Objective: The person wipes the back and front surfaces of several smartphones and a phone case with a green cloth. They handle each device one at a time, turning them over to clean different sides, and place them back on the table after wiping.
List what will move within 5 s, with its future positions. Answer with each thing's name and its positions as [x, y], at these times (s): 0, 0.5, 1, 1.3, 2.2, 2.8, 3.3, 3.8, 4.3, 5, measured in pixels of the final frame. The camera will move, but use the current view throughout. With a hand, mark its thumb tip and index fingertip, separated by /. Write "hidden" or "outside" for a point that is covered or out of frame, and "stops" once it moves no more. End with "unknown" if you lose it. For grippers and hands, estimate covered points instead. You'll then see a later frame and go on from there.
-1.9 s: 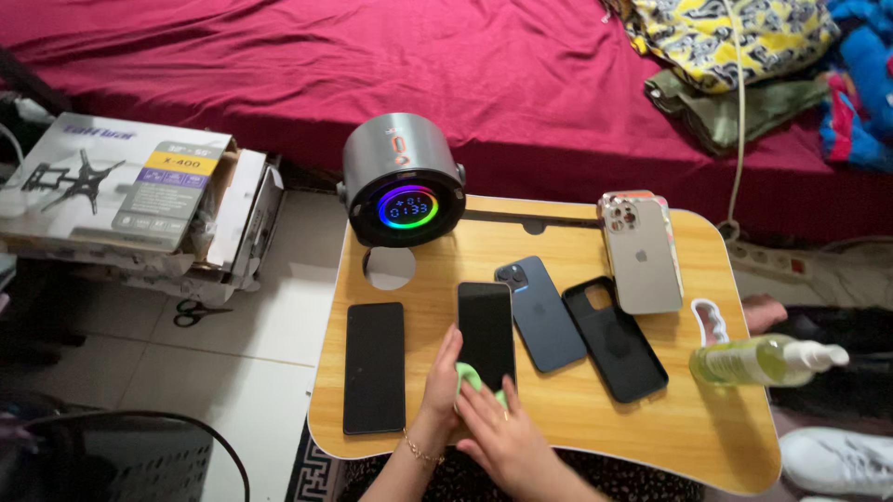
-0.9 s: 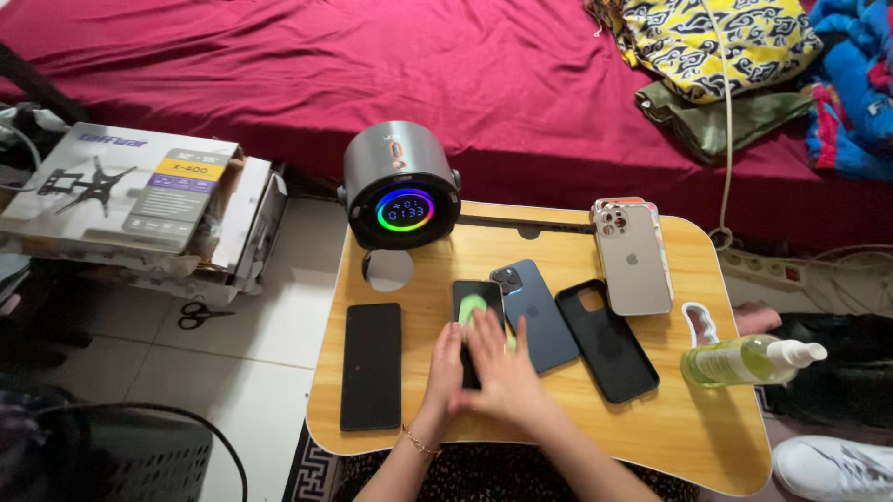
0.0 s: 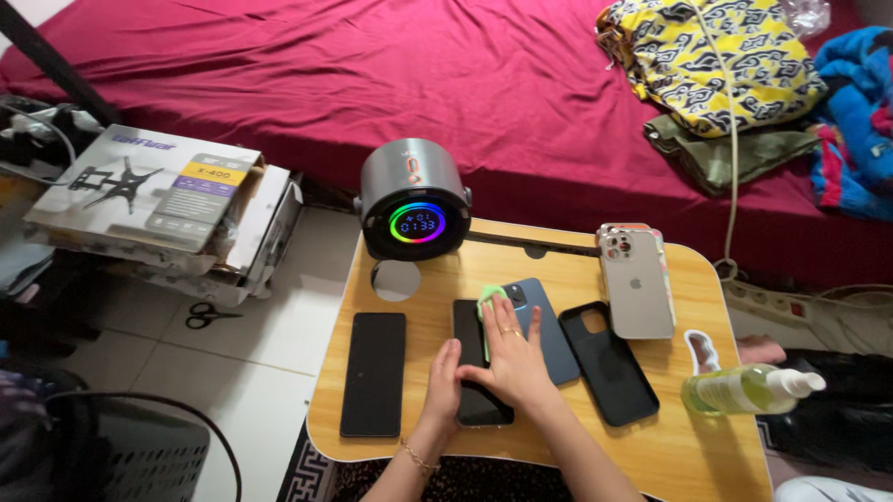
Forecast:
green cloth: [493, 303] [490, 351] [475, 389] [495, 326] [511, 385] [472, 330] [464, 310] [462, 405] [474, 330] [500, 343]
clear phone case: hidden hidden hidden hidden hidden [476, 356] [475, 371] [470, 367] [474, 373] [479, 375]
left hand: [452, 342]/[461, 337] [453, 346]/[458, 337] [443, 342]/[461, 337] [453, 342]/[465, 327] [445, 341]/[456, 328] [457, 338]/[476, 329] [461, 338]/[505, 355] [437, 339]/[487, 337] [452, 346]/[486, 340] [453, 347]/[495, 344]
right hand: [456, 374]/[490, 302] [454, 423]/[489, 347] [457, 470]/[474, 392] [466, 371]/[495, 317] [521, 427]/[515, 389] [495, 364]/[475, 330] [480, 328]/[465, 292] [490, 454]/[468, 411] [472, 363]/[481, 317] [506, 361]/[495, 330]

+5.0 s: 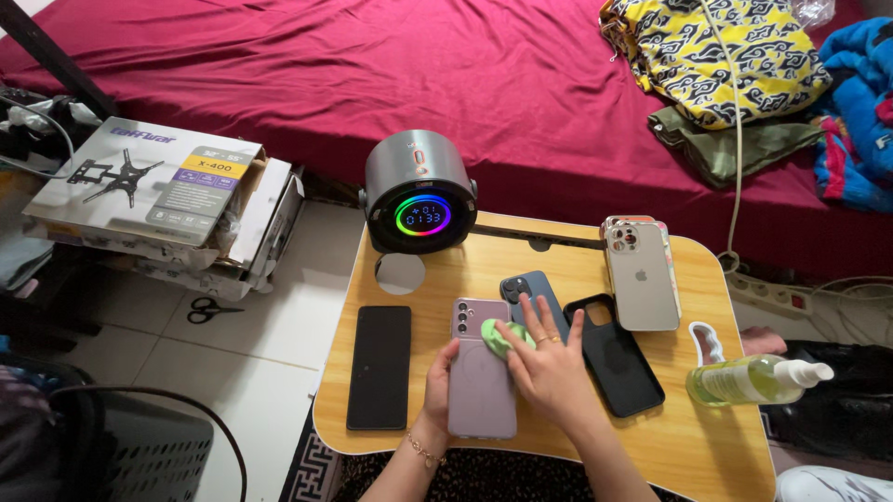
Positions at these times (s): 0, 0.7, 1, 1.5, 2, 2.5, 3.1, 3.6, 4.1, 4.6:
purple smartphone: [481, 368] [481, 371] [486, 376] [483, 371] [489, 376] stops
green cloth: [504, 336] [501, 335] [487, 325] [492, 319] [485, 313] [494, 319] [494, 337] [471, 321] [469, 328] [469, 333]
clear phone case: [481, 368] [481, 371] [486, 376] [483, 371] [489, 376] stops
left hand: [456, 340]/[498, 338] [457, 347]/[500, 340] [463, 349]/[501, 345] [457, 345]/[497, 341] [468, 351]/[501, 349] [463, 352]/[499, 348] [461, 349]/[499, 350] [479, 350]/[499, 342] [471, 358]/[484, 341] [474, 359]/[484, 338]
right hand: [510, 354]/[499, 323] [516, 343]/[499, 317] [489, 341]/[474, 310] [500, 332]/[497, 296] [489, 329]/[468, 304] [509, 333]/[493, 307] [507, 351]/[495, 326] [480, 329]/[470, 315] [489, 349]/[470, 329] [488, 352]/[469, 331]

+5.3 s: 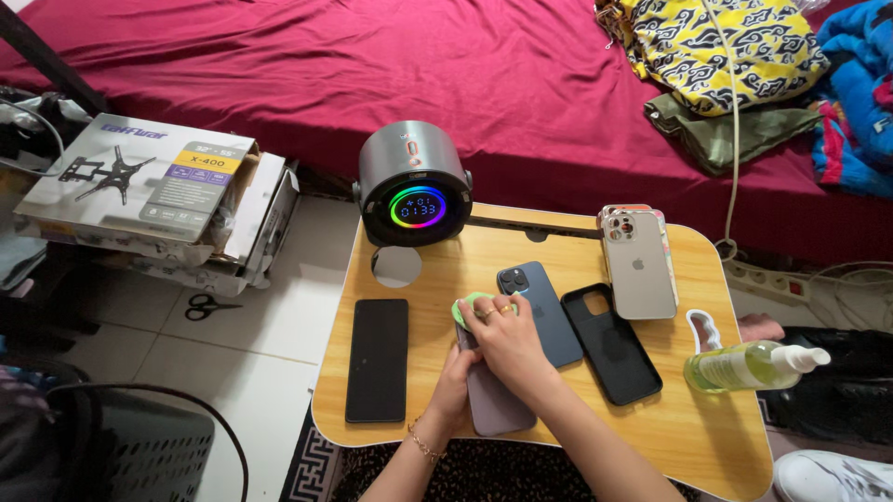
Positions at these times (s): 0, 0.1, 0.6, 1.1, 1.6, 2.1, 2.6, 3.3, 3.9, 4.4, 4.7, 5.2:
purple smartphone: [494, 371] [494, 372] [489, 371] [488, 365] [493, 370] [476, 354] [478, 352] [501, 383] [521, 411] [519, 389] [542, 393] [463, 397]
green cloth: [469, 307] [466, 308] [471, 329] [501, 319] [492, 308] [518, 386] [514, 428] [518, 445] [549, 466] [548, 471] [553, 472] [601, 419]
clear phone case: [494, 371] [494, 372] [489, 371] [488, 365] [493, 370] [476, 354] [478, 352] [505, 372] [538, 397] [536, 383] [553, 380] [563, 353]
left hand: [479, 352]/[486, 328] [478, 352]/[485, 330] [468, 353]/[478, 329] [468, 348]/[483, 330] [475, 355]/[488, 336] [451, 330]/[489, 330] [458, 350]/[454, 311] [466, 333]/[484, 347] [497, 380]/[503, 362] [552, 420]/[498, 329] [552, 416]/[538, 371] [391, 420]/[400, 374]
right hand: [479, 336]/[464, 303] [479, 332]/[462, 303] [487, 347]/[467, 331] [526, 337]/[503, 317] [506, 334]/[484, 309] [538, 380]/[522, 376] [484, 391]/[492, 345] [530, 392]/[533, 354] [569, 397]/[559, 373] [540, 420]/[560, 380] [564, 396]/[566, 359] [628, 351]/[614, 335]

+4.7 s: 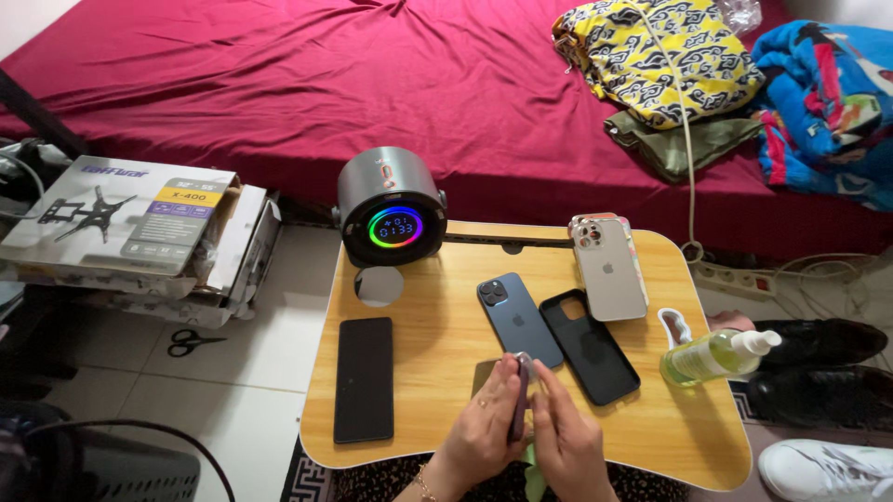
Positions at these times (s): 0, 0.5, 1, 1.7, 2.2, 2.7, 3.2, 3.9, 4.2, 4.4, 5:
purple smartphone: [519, 397] [444, 406] [429, 380] [457, 385] [460, 387] [460, 384] [461, 383] [468, 372] [487, 378] [491, 379] [498, 381]
green cloth: [534, 474] [579, 421] [600, 391] [619, 427] [603, 342] [647, 426] hidden hidden hidden hidden hidden
clear phone case: [527, 383] [537, 360] [543, 375] [585, 340] [622, 282] [650, 274] stops
spray bottle of yellow-green cleaner: [714, 357] [714, 357] [714, 357] [714, 357] [714, 357] [714, 357] [698, 365] [622, 367] [574, 408] [566, 395] [570, 399]
left hand: [529, 419]/[512, 375] [372, 433]/[381, 389] [408, 317]/[411, 313] [424, 327]/[449, 329] [424, 330]/[449, 333] [420, 328]/[447, 327] [417, 330]/[447, 329] [414, 323]/[449, 319] [432, 319]/[465, 316] [439, 320]/[470, 316] [448, 320]/[480, 317]
right hand: [540, 399]/[541, 363] [601, 353]/[587, 339] [585, 327]/[576, 326] [672, 378]/[663, 366] [636, 316]/[678, 309] [695, 413]/[708, 400] [699, 358]/[776, 336] [590, 380]/[612, 325] [543, 417]/[507, 344] [534, 405]/[495, 342] [532, 399]/[492, 334]

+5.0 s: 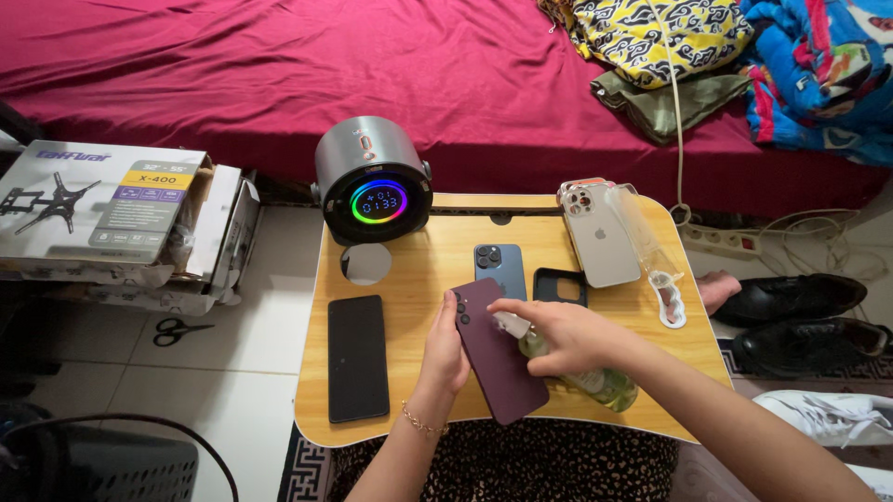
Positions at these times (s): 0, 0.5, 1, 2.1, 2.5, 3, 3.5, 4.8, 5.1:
purple smartphone: [498, 351] [475, 342] [440, 342] [439, 335] [445, 338] [443, 337] [442, 339] [450, 339] [442, 336]
green cloth: hidden hidden [711, 362] [449, 324] [434, 286] [457, 332] [480, 330] [430, 285] [482, 333]
spray bottle of yellow-green cleaner: [572, 365] [652, 325] [646, 309] stops
left hand: [445, 293]/[478, 288] [436, 297]/[457, 293] [411, 295]/[418, 291] [425, 328]/[410, 298] stops
right hand: [534, 367]/[491, 305] [631, 316]/[680, 264] [720, 363]/[773, 364] [463, 348]/[449, 326] [444, 299]/[433, 288] [468, 351]/[455, 335] [472, 352]/[463, 335] [431, 295]/[423, 289] [451, 359]/[438, 344]

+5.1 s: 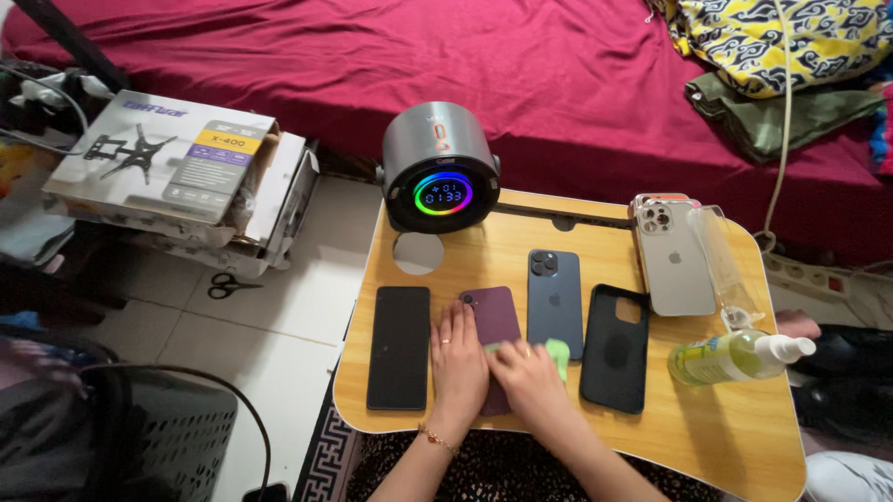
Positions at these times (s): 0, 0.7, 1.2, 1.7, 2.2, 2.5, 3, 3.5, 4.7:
purple smartphone: [493, 349] [493, 351] [499, 350] [500, 355] [502, 357] [503, 356] [493, 332] [489, 337] [490, 329]
green cloth: [537, 354] [540, 351] [502, 297] [553, 403] [519, 311] [542, 321] [562, 337] [483, 334] [516, 301]
left hand: [476, 341]/[462, 304] [479, 342]/[465, 306] [476, 342]/[468, 305] [480, 344]/[470, 308] [483, 342]/[472, 310] [533, 360]/[482, 308] [500, 376]/[462, 297] [494, 385]/[438, 329] [498, 379]/[442, 334]
right hand: [501, 375]/[489, 358] [506, 373]/[498, 359] [513, 307]/[503, 303] [530, 429]/[521, 402] [522, 306]/[514, 298] [545, 310]/[536, 297] [573, 341]/[560, 322] [493, 353]/[482, 339] [525, 310]/[511, 296]

